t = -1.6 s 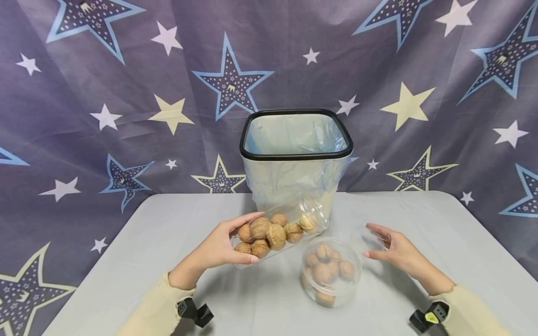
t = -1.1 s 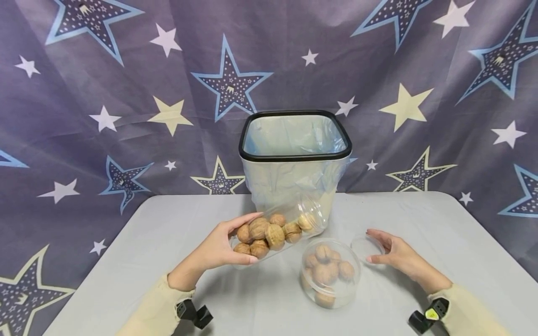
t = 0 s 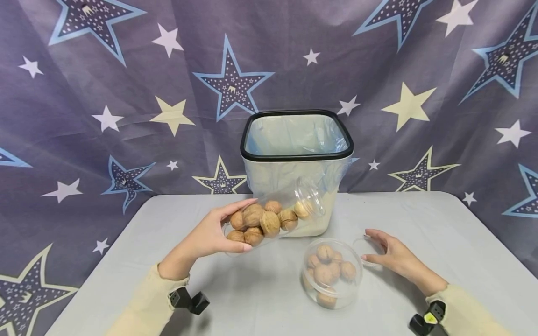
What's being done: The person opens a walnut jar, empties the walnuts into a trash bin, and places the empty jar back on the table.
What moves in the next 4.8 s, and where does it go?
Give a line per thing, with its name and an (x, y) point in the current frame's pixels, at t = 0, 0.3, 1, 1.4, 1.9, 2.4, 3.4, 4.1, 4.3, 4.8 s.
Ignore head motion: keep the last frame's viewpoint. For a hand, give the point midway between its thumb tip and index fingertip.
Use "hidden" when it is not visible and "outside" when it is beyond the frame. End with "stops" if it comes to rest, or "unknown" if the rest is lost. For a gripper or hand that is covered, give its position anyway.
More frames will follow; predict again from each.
clear plastic jar: (274, 216) (271, 208) (269, 183) (265, 162) (248, 140) (235, 125) (240, 115) (240, 112) (242, 113) (247, 114)
bunch of walnuts: (266, 220) (262, 213) (261, 188) (256, 169) (243, 145) (230, 130) (235, 121) (236, 117) (237, 117) (243, 118)
left hand: (249, 222) (244, 214) (243, 191) (236, 170) (224, 148) (213, 135) (220, 123) (220, 119) (222, 119) (226, 118)
right hand: (357, 241) (354, 225) (353, 165) (339, 135) (330, 128) stops

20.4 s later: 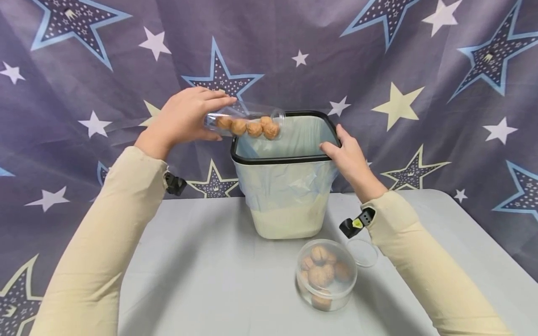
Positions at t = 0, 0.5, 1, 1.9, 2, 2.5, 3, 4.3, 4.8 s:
clear plastic jar: (244, 121) (243, 121) (239, 117) (230, 112) (231, 115) (234, 120) stops
bunch of walnuts: (248, 127) (248, 127) (245, 125) (228, 121) (228, 124) (231, 127) (244, 129) (254, 128) (251, 129)
left hand: (221, 121) (220, 121) (218, 120) (210, 118) (211, 119) (214, 122) stops

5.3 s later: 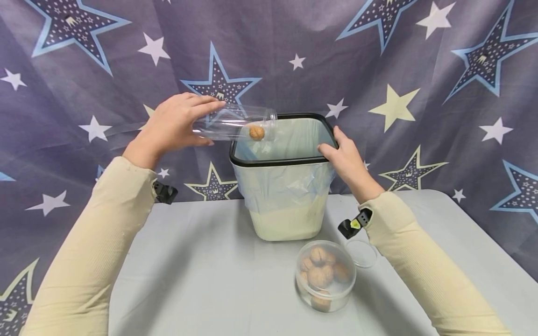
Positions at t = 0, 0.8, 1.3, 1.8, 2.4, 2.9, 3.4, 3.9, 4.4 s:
clear plastic jar: (235, 123) (237, 121) (239, 121) (241, 121) (239, 117) (239, 124) (243, 114) (241, 118) (204, 118)
bunch of walnuts: (256, 133) (259, 129) (260, 134) (268, 130) (262, 127) (277, 139) hidden hidden hidden
left hand: (213, 125) (215, 123) (217, 123) (219, 124) (217, 121) (217, 123) (220, 119) (219, 123) (195, 136)

